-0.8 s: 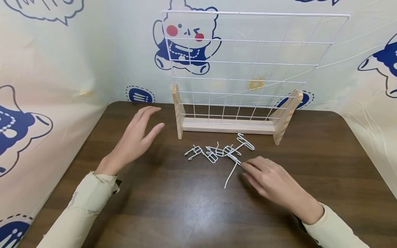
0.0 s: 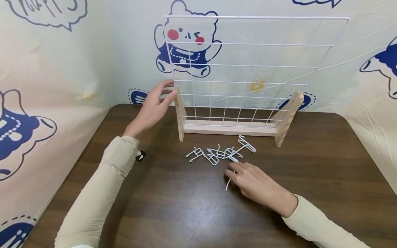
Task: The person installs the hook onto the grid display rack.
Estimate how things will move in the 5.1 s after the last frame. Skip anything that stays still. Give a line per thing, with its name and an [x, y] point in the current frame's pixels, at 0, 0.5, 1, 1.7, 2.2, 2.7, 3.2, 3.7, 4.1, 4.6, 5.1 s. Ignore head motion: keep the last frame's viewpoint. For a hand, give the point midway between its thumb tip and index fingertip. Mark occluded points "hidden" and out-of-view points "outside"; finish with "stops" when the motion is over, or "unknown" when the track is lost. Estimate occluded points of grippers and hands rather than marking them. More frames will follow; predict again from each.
white wire hook: [233, 165] [234, 164] [239, 172] [244, 168] [246, 168] [253, 163] [261, 154] [272, 140] [281, 131] [289, 118] [300, 103]
right hand: [227, 175] [233, 177] [234, 170] [242, 164] [243, 163] [250, 159] [258, 150] [271, 139] [283, 129] [296, 116] [310, 101]

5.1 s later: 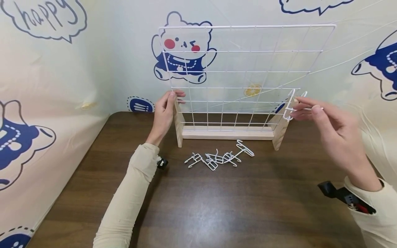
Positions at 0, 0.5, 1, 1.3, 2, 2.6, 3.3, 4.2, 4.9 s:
white wire hook: [293, 106] [312, 81] [317, 57] [310, 61] [307, 68] stops
right hand: [302, 104] [323, 76] [331, 49] [322, 56] [304, 85] [304, 101] [273, 122] [238, 150] [230, 156]

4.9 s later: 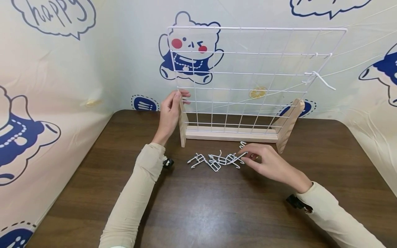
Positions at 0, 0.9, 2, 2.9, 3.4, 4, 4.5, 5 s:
white wire hook: [243, 152] [242, 154] [250, 160] [252, 157] [253, 153] [253, 146] [253, 140] [247, 131]
right hand: [234, 158] [235, 160] [243, 153] [247, 151] [248, 148] [248, 140] [247, 130] [247, 120]

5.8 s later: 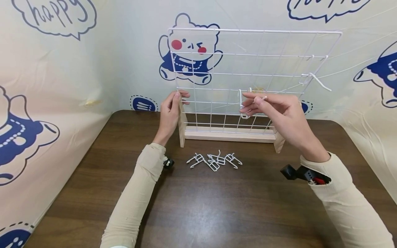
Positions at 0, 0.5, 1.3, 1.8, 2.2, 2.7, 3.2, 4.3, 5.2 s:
white wire hook: [246, 104] [246, 85] [249, 64] [245, 69] stops
right hand: [244, 99] [242, 88] [242, 66] [232, 76] [234, 90] [248, 99] [248, 114] [230, 148] [228, 155]

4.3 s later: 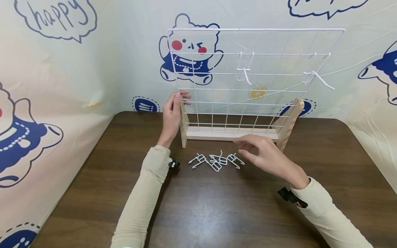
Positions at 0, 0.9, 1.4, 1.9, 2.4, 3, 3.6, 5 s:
white wire hook: [234, 160] [236, 161] [236, 157] [240, 149] [240, 148] [239, 143] [227, 136] [203, 113]
right hand: [231, 148] [230, 155] [232, 152] [234, 145] [235, 143] [235, 143] [225, 139] [197, 119]

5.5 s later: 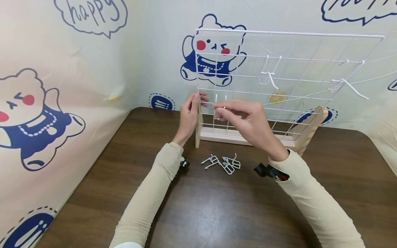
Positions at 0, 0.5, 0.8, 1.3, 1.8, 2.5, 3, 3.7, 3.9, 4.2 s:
white wire hook: [220, 109] [210, 89] [207, 77] [205, 61] [205, 57] [207, 68] stops
right hand: [212, 110] [203, 94] [199, 83] [195, 68] [193, 62] [191, 74] [205, 81] [217, 102] [220, 106] [223, 114]

